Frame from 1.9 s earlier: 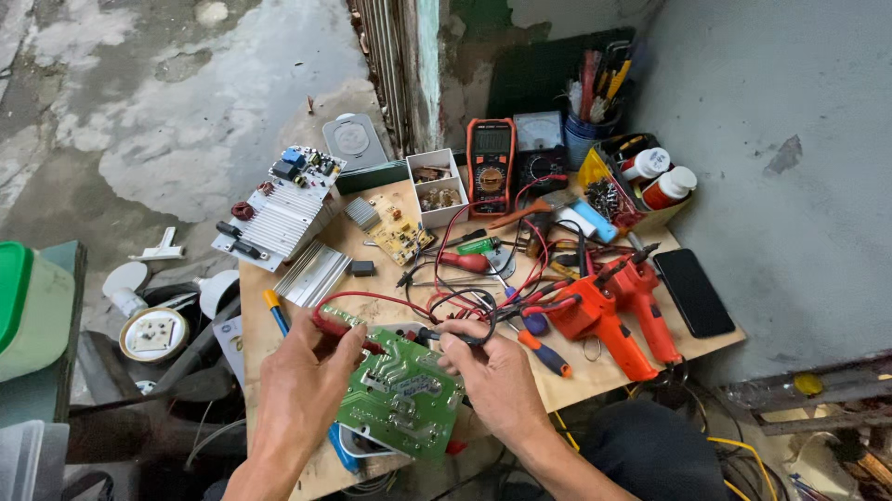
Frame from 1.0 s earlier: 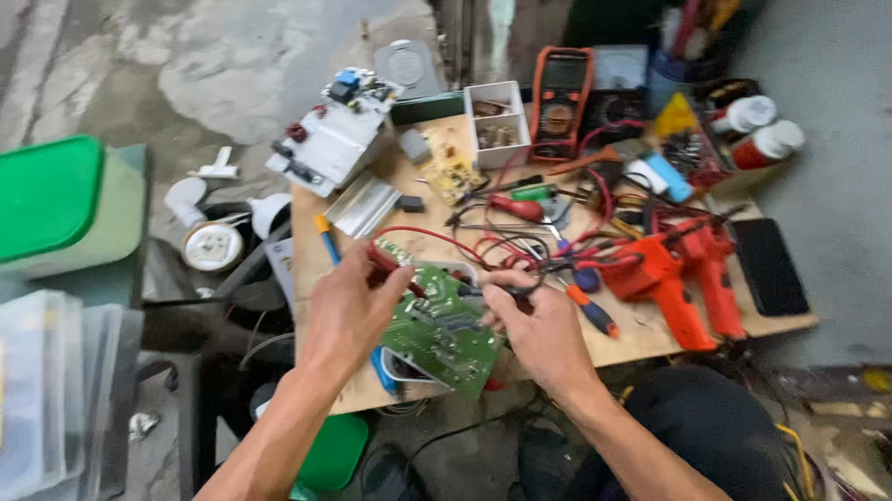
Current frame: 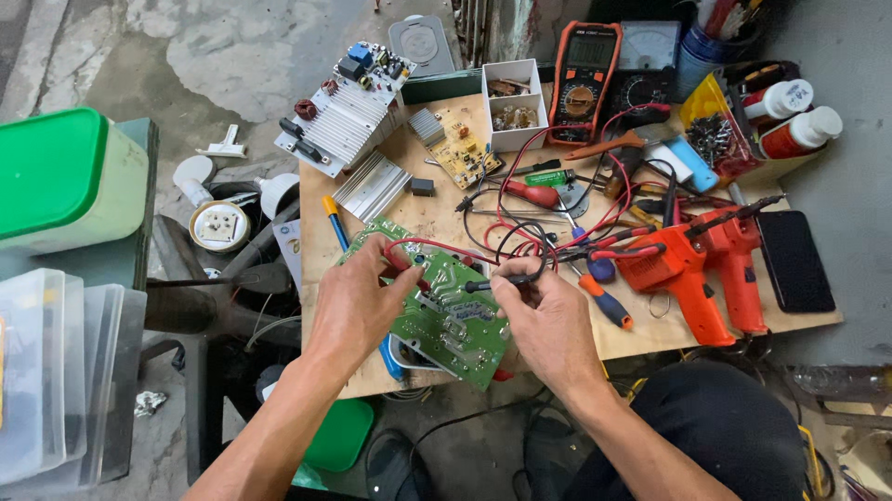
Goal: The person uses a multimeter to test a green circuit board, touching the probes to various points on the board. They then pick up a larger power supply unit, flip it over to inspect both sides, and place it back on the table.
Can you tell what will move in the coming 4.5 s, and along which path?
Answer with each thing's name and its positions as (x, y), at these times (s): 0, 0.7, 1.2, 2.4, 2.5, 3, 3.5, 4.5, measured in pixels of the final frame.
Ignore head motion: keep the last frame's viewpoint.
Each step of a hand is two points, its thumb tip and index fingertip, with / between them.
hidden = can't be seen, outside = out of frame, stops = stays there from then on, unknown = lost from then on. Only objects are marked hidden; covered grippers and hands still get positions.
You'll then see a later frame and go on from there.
black multimeter probe: (495, 284) (492, 286) (492, 287) (479, 297) stops
right hand: (499, 291)/(494, 283) (497, 293)/(492, 286) (495, 293)/(490, 286) (477, 307)/(472, 299) (479, 306)/(473, 299) (477, 306)/(469, 300) (472, 307)/(474, 302) (469, 303)/(469, 301)

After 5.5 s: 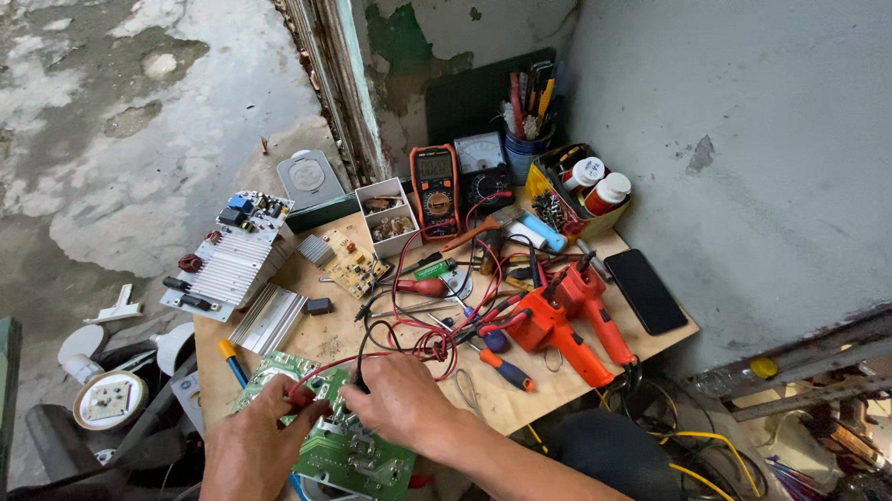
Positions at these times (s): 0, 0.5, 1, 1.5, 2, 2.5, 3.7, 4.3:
left hand: (328, 410)/(297, 420) (324, 412)/(298, 421) (325, 412)/(297, 423) (326, 412)/(299, 423) (327, 411)/(299, 423) (329, 411)/(301, 421) (312, 423)/(301, 414) (316, 417)/(303, 414)
right hand: (346, 394)/(376, 407) (345, 394)/(377, 404) (348, 394)/(376, 407) (350, 392)/(375, 402) (349, 394)/(382, 406) (350, 392)/(380, 406) (359, 398)/(356, 396) (360, 404)/(357, 400)

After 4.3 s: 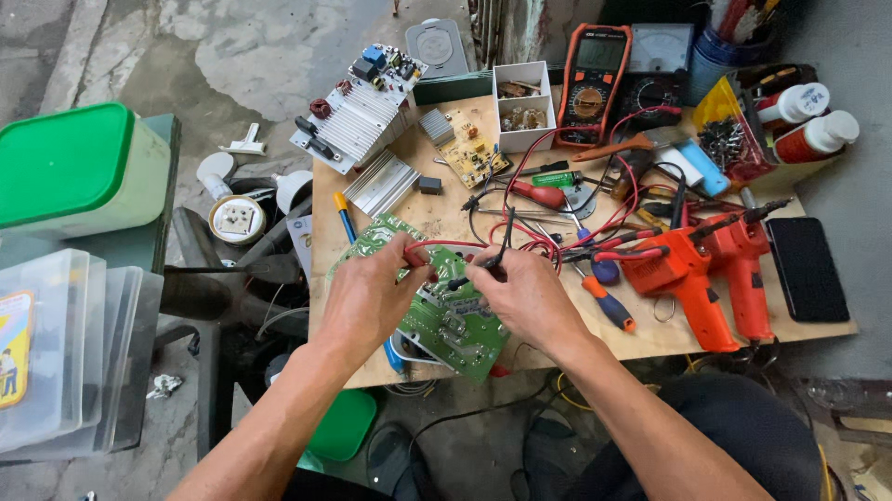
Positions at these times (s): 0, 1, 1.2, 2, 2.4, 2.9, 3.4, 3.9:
red multimeter probe: (415, 257) (422, 258) (421, 258) (424, 260) (425, 260) (437, 269) (435, 265) (429, 263)
black multimeter probe: (478, 270) (501, 265) (504, 260) (498, 267) (498, 268) (495, 271) (497, 267) (482, 274)
left hand: (426, 281)/(415, 275) (427, 283)/(418, 275) (427, 283)/(417, 275) (428, 284)/(420, 276) (427, 286)/(421, 278) (437, 286)/(433, 285) (437, 286)/(427, 281) (433, 284)/(425, 278)
right hand: (471, 282)/(467, 279) (493, 274)/(486, 271) (497, 268)/(489, 265) (492, 275)/(484, 274) (493, 278)/(485, 274) (488, 279)/(482, 276) (491, 276)/(485, 277) (476, 285)/(470, 283)

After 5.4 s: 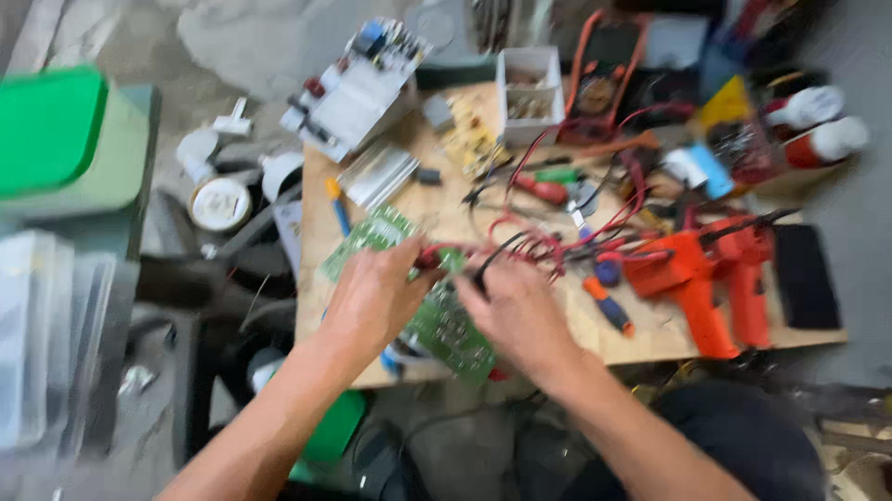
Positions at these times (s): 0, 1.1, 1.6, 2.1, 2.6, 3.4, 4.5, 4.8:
left hand: (437, 280)/(426, 270) (433, 281)/(413, 278) (437, 280)/(413, 276) (436, 282)/(426, 274) (430, 282)/(428, 279) (436, 278)/(411, 277) (433, 277)/(410, 279) (432, 276)/(403, 281)

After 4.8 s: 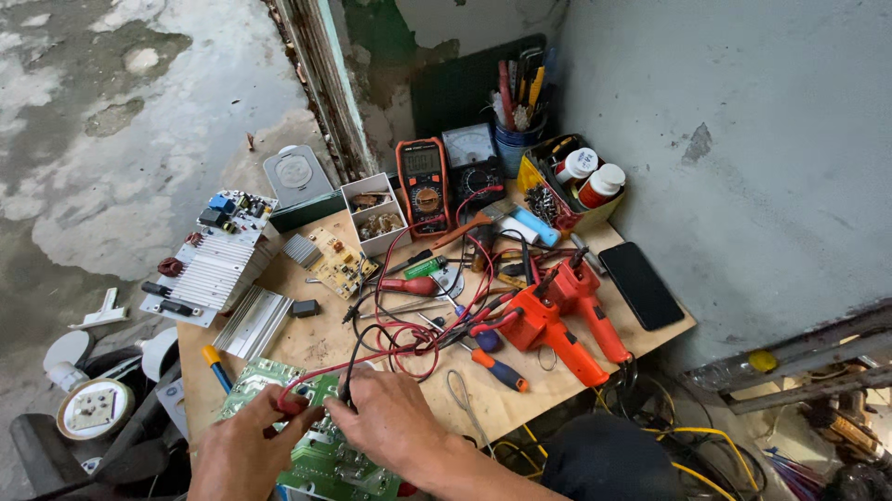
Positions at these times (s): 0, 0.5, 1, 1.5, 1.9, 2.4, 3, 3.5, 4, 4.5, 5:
right hand: (327, 407)/(352, 408) (324, 409)/(347, 406) (327, 407)/(348, 402) (327, 407)/(350, 403) (328, 407)/(349, 402) (330, 410)/(351, 406) (329, 409)/(347, 406) (330, 412)/(347, 399) (328, 412)/(349, 403) (333, 410)/(350, 403) (341, 420)/(342, 409)

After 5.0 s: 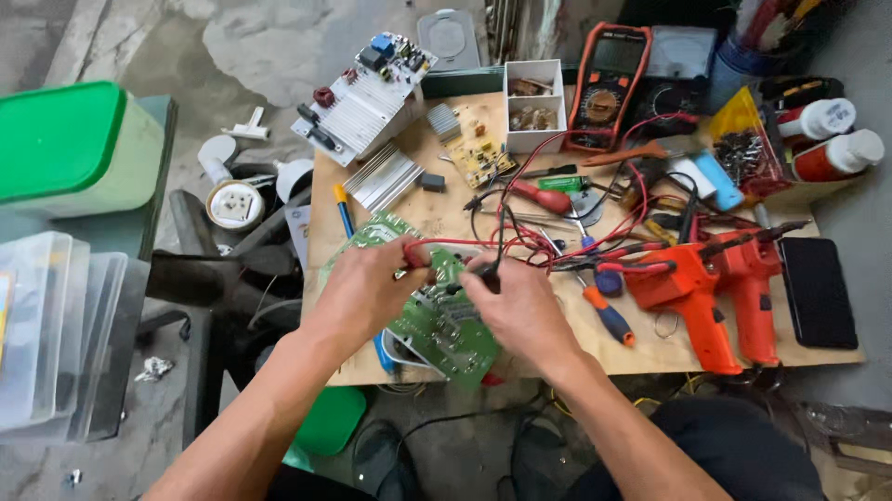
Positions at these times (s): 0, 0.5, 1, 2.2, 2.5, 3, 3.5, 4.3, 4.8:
red multimeter probe: (415, 255) (418, 256) (416, 251) (433, 253) (440, 248) (436, 248) (436, 247) (440, 237) (437, 244)
black multimeter probe: (478, 276) (506, 269) (508, 264) (514, 271) (509, 277) (501, 276) (501, 276) (510, 272) (502, 281)
left hand: (424, 282)/(417, 275) (426, 282)/(415, 277) (432, 277)/(427, 274) (443, 272)/(434, 268) (443, 272)/(436, 267) (441, 269)/(430, 267) (439, 268)/(428, 270) (444, 262)/(436, 257) (440, 264)/(434, 259)
right hand: (462, 294)/(462, 285) (489, 276)/(491, 273) (491, 269)/(490, 268) (500, 276)/(496, 275) (499, 279)/(494, 279) (489, 279)/(486, 279) (491, 284)/(486, 284) (491, 276)/(491, 278) (485, 280)/(485, 291)

